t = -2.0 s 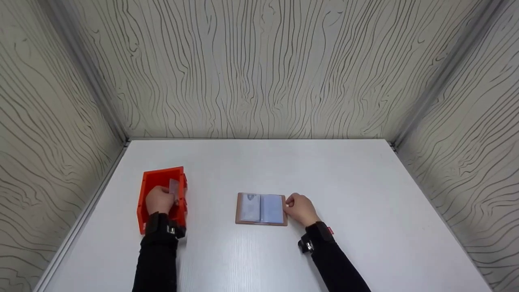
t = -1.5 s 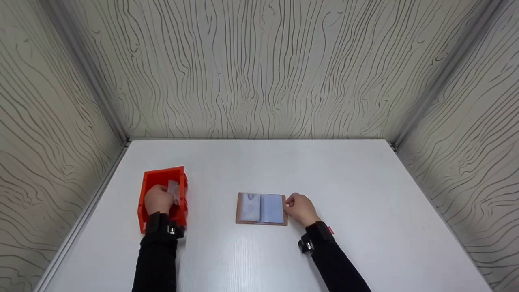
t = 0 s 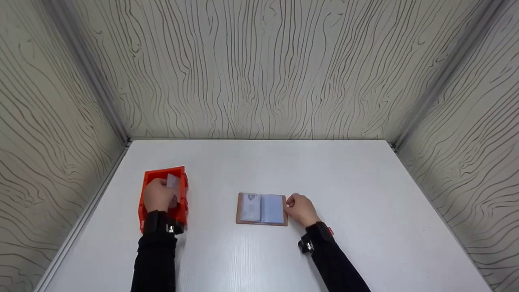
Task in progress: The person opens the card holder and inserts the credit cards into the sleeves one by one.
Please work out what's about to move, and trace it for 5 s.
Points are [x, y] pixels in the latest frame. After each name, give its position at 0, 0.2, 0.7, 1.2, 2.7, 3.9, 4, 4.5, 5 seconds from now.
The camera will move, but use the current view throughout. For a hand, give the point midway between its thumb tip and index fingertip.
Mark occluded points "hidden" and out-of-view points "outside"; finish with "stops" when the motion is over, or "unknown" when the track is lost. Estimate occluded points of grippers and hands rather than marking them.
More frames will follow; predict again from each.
pale gray card with printed picture: [173, 187] [172, 184] [172, 175] [187, 170] [248, 190] [263, 197] [263, 197] [268, 194] [272, 196]
left hand: [178, 194] [173, 189] [171, 180] [186, 176] [247, 195] [262, 204] [262, 203] [258, 202] [248, 204]
right hand: [292, 212] [292, 212] [293, 212] [292, 212] [279, 201] [276, 202] [276, 202] [280, 200] [284, 202]

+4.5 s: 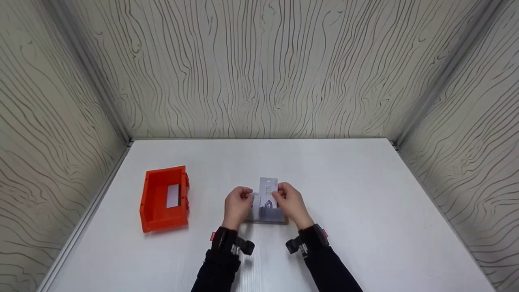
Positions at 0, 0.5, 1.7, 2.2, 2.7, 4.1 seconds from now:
pale gray card with printed picture: [268, 193] [272, 195] [273, 200] [273, 202] [270, 202] [262, 206]
left hand: [258, 201] [248, 203] [244, 207] stops
right hand: [281, 199] [284, 201] [285, 206] [284, 207] [282, 208] [275, 211]

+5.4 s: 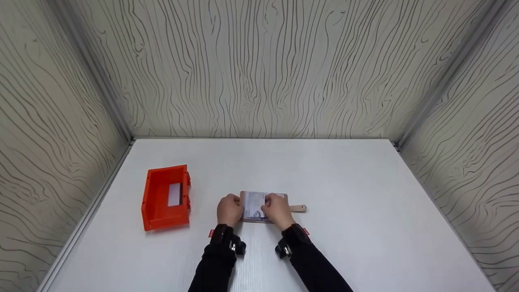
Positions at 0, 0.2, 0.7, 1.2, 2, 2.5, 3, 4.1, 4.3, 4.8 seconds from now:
left hand: [247, 209] [247, 209] [247, 207] [246, 209] [247, 208] [247, 207] [246, 209] [246, 208] [246, 208] [239, 200]
right hand: [271, 211] [270, 210] [270, 210] [274, 209] [290, 204] [293, 206] stops

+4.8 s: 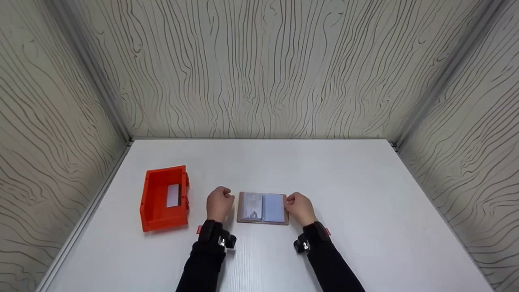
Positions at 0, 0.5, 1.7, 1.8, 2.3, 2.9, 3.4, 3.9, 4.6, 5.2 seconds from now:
left hand: [238, 200] [220, 184] [182, 194] [181, 196] [179, 203] [179, 207] [178, 206] [178, 206] [177, 204] [180, 200]

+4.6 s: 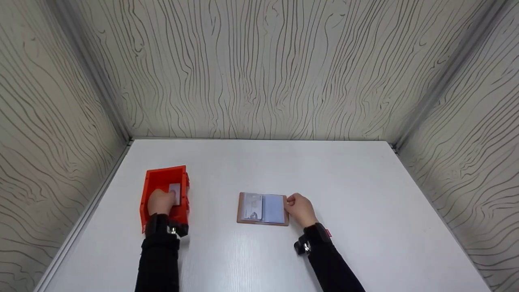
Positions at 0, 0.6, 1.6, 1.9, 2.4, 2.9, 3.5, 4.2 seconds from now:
pale gray card with black magnetic stripe: [175, 195] [176, 190] [175, 187] [173, 182] [173, 178] [174, 177] [175, 171] [195, 175]
left hand: [177, 204] [180, 200] [177, 195] [175, 190] [172, 187] [174, 185] [175, 179] [194, 185]

